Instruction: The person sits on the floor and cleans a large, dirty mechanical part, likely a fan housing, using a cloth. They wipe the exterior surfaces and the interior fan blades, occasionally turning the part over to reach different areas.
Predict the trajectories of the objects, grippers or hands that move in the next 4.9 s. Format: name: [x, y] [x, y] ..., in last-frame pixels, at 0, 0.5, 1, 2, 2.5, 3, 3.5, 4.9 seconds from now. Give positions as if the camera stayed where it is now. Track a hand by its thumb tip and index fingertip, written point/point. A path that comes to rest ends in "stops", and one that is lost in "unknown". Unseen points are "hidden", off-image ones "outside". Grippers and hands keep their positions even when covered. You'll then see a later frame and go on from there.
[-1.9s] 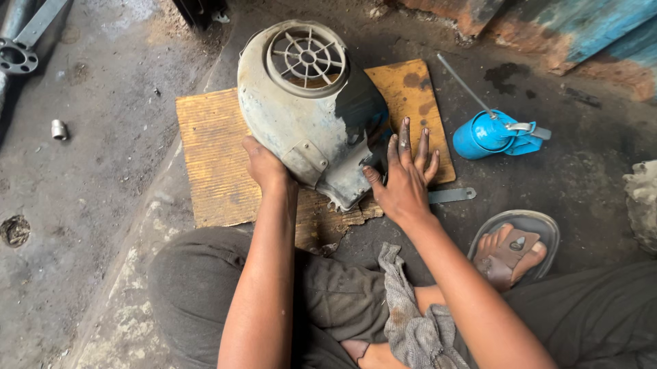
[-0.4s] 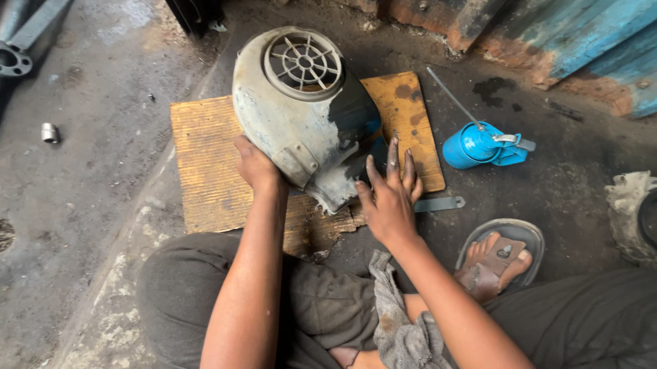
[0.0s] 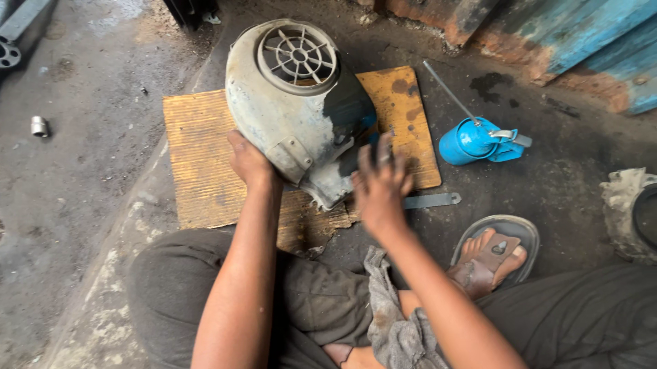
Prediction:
grey plastic fan housing with round grille: [301, 111] [301, 107] [299, 102] [316, 128] [313, 131] [313, 130] [312, 132] [308, 127]
right hand: [350, 173]/[361, 140] [308, 190]/[338, 139] [294, 145]/[347, 101] [390, 63]/[344, 85] [377, 68]/[365, 55] [379, 74]/[342, 71] [371, 89]/[337, 106] [299, 199]/[316, 150]

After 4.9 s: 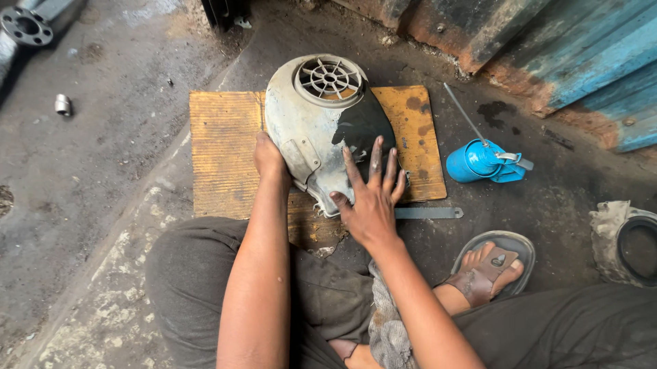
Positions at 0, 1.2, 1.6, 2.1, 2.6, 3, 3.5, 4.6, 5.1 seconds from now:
grey plastic fan housing with round grille: [328, 131] [331, 124] [317, 85] [328, 114] [331, 115] [324, 106] stops
left hand: [261, 132]/[279, 134] [265, 119]/[287, 117] [250, 86]/[291, 88] [262, 110]/[285, 103] [267, 127]/[292, 119] [259, 121]/[281, 108] stops
right hand: [326, 192]/[344, 149] [504, 171]/[447, 115] [481, 178]/[460, 119] [434, 169]/[428, 127] [413, 164]/[417, 122] [410, 182]/[400, 152] [413, 157]/[397, 127] [425, 154]/[408, 127] [391, 180]/[405, 149]

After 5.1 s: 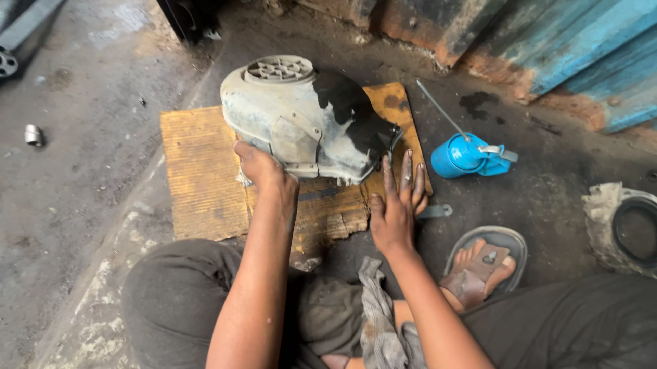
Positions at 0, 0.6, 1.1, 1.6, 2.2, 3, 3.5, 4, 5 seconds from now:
right hand: [375, 190]/[386, 157] [390, 158]/[405, 137] [405, 162]/[406, 136] [384, 173]/[382, 145] [379, 173]/[378, 159] [361, 188]/[397, 157] [380, 182]/[388, 162] [374, 177]/[395, 159] [382, 183]/[374, 155]

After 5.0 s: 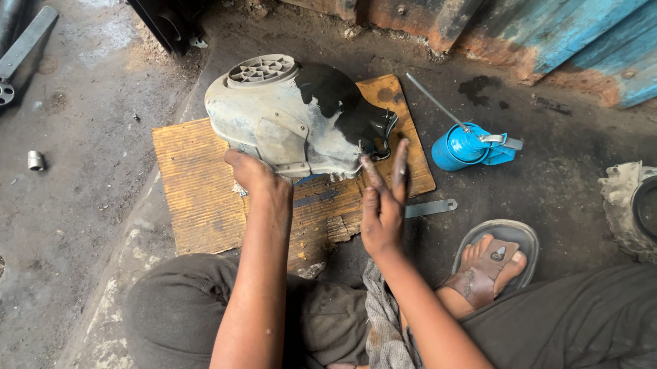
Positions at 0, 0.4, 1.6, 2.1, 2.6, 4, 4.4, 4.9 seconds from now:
grey plastic fan housing with round grille: [298, 117] [298, 117] [296, 119] [300, 123] [314, 179] [303, 171] [304, 167] [304, 173]
left hand: [231, 149]/[247, 129] [233, 146]/[251, 125] [231, 148]/[249, 128] [241, 161]/[260, 145] [332, 243]/[346, 249] [260, 144]/[222, 125] stops
right hand: [372, 185]/[364, 156] [373, 179]/[370, 162] [360, 198]/[359, 176] [328, 183]/[339, 157] [361, 175]/[364, 156] [306, 174]/[308, 134] [318, 197]/[321, 155] [329, 195]/[332, 154]

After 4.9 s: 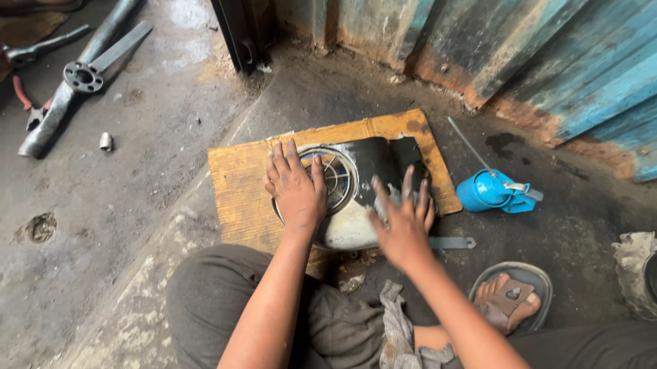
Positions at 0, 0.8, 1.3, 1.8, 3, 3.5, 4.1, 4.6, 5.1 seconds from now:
blue oil can with long spout: [486, 191] [486, 191] [486, 191] [486, 191] [486, 191] [486, 191] [486, 191] [490, 192] [502, 208]
left hand: [316, 160]/[289, 140] [315, 163]/[288, 145] [316, 161]/[289, 143] [318, 161]/[290, 143] [319, 160]/[291, 142] [317, 158]/[290, 140] [318, 160]/[291, 143] [287, 158]/[259, 170] [304, 160]/[268, 179]
right hand: [366, 215]/[374, 179] [367, 238]/[378, 203] [368, 240]/[383, 206] [377, 236]/[385, 202] [395, 146]/[396, 142] [402, 211]/[407, 189] [420, 238]/[425, 217] [546, 194]/[544, 184] [556, 188]/[571, 184]

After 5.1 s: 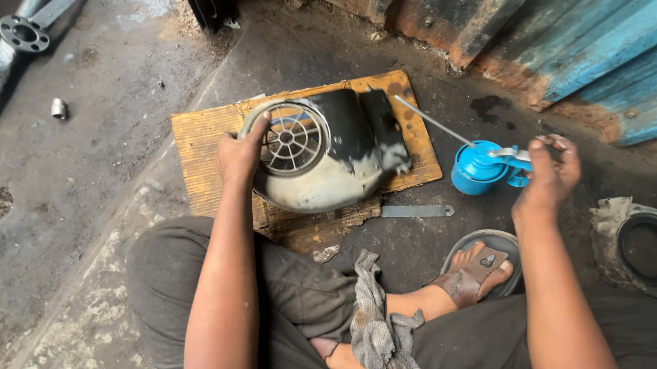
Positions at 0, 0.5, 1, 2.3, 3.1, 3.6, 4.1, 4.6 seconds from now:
grey plastic fan housing with round grille: [323, 150] [318, 132] stops
blue oil can with long spout: [479, 167] [456, 181] [456, 182] [483, 177] [476, 178] stops
left hand: [271, 116]/[236, 138] [260, 113]/[233, 143] [261, 115]/[253, 128] [257, 115]/[240, 130] [258, 113]/[242, 134] [259, 113]/[246, 133] [259, 113]/[238, 134] [257, 112]/[233, 134]
right hand: [535, 145]/[551, 141] [497, 160]/[518, 150] [493, 161]/[513, 150] [541, 168]/[559, 162] [344, 165]/[362, 132] [329, 163]/[345, 129] [343, 166]/[336, 139] [353, 165]/[332, 153]

